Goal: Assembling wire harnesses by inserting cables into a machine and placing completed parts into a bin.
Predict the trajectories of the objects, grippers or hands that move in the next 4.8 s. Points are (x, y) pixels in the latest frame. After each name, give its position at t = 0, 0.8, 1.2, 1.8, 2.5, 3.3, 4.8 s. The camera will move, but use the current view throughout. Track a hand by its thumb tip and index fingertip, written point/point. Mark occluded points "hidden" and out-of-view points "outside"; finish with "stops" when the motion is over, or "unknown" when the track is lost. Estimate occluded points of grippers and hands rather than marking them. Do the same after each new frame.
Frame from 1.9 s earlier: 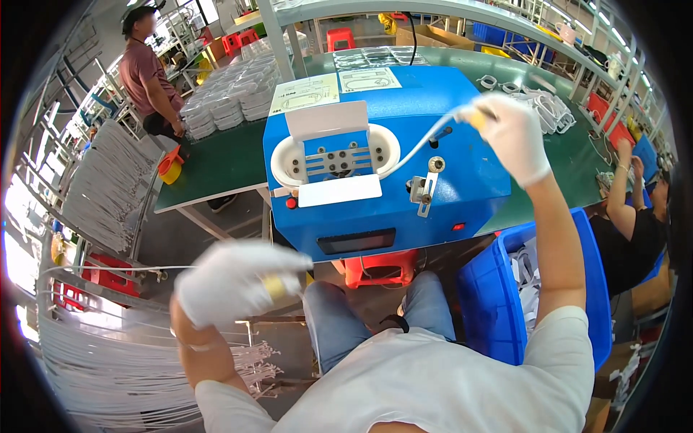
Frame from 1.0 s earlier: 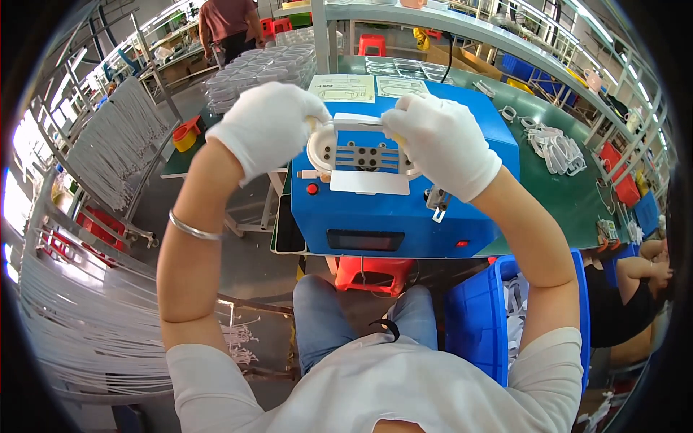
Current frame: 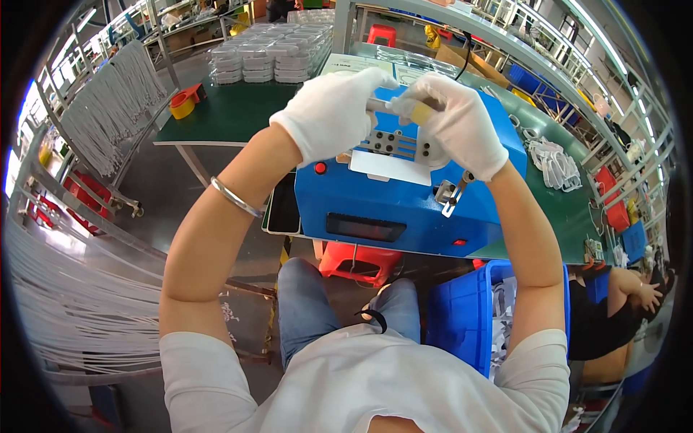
white cable: (381, 106) (384, 105) (381, 107) (366, 103) (533, 209) stops
white cardboard sleeve: (387, 100) (388, 101) (394, 109) (385, 106) (536, 202) stops
white cardboard sleeve: hidden hidden hidden hidden hidden (522, 276) (393, 130)
left hand: (360, 116)/(376, 87) (369, 109)/(374, 101) (326, 132)/(330, 109) (382, 169)/(394, 156) (339, 254)/(325, 205) (473, 281)/(476, 250) (369, 170)/(380, 179)
right hand: (405, 107)/(400, 107) (403, 100)/(410, 101) (439, 97)/(406, 103) (412, 127)/(402, 113) (545, 246)/(546, 239) (553, 254)/(547, 249) (426, 105)/(424, 98)

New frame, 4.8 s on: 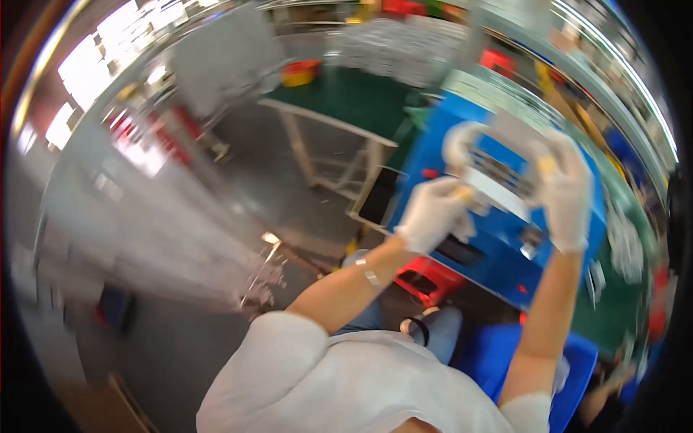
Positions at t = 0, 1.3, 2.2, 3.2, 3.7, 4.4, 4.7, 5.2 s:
white cable: hidden (365, 288) (493, 348) (519, 316) (535, 337) (533, 357) (567, 353) (563, 335)
left hand: (471, 192)/(477, 203) (420, 332)/(425, 322) (299, 236)/(307, 254) (443, 149)/(441, 149) (445, 158)/(439, 146) (374, 238)/(378, 232) (420, 315)/(435, 307) (433, 335)/(444, 324)
right hand: (536, 149)/(536, 140) (435, 301)/(429, 277) (536, 323)/(538, 314) (579, 314)/(570, 319) (622, 301)/(617, 302) (627, 270)/(622, 271) (624, 294)/(618, 298) (593, 286)/(586, 296)

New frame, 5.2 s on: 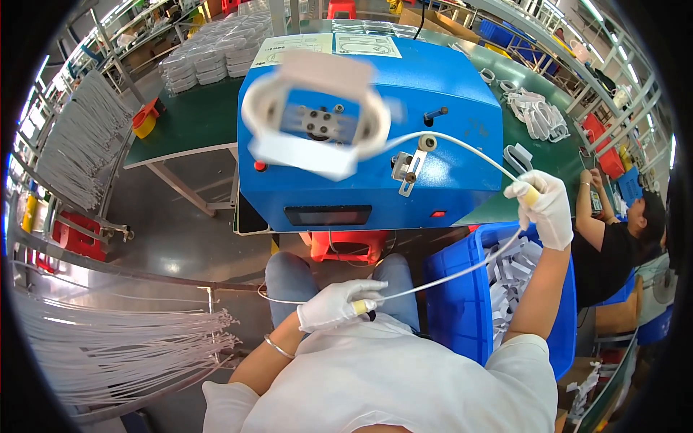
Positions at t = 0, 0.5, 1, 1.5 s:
white cable: (509, 240) (484, 168) (434, 135) (382, 97)
left hand: (372, 304)/(380, 286) (356, 306)/(365, 292) (380, 297)/(398, 272) (324, 40)/(358, 43)
right hand: (516, 176)/(513, 190) (493, 172)/(491, 193) (474, 162)/(470, 173) (394, 32)/(397, 25)

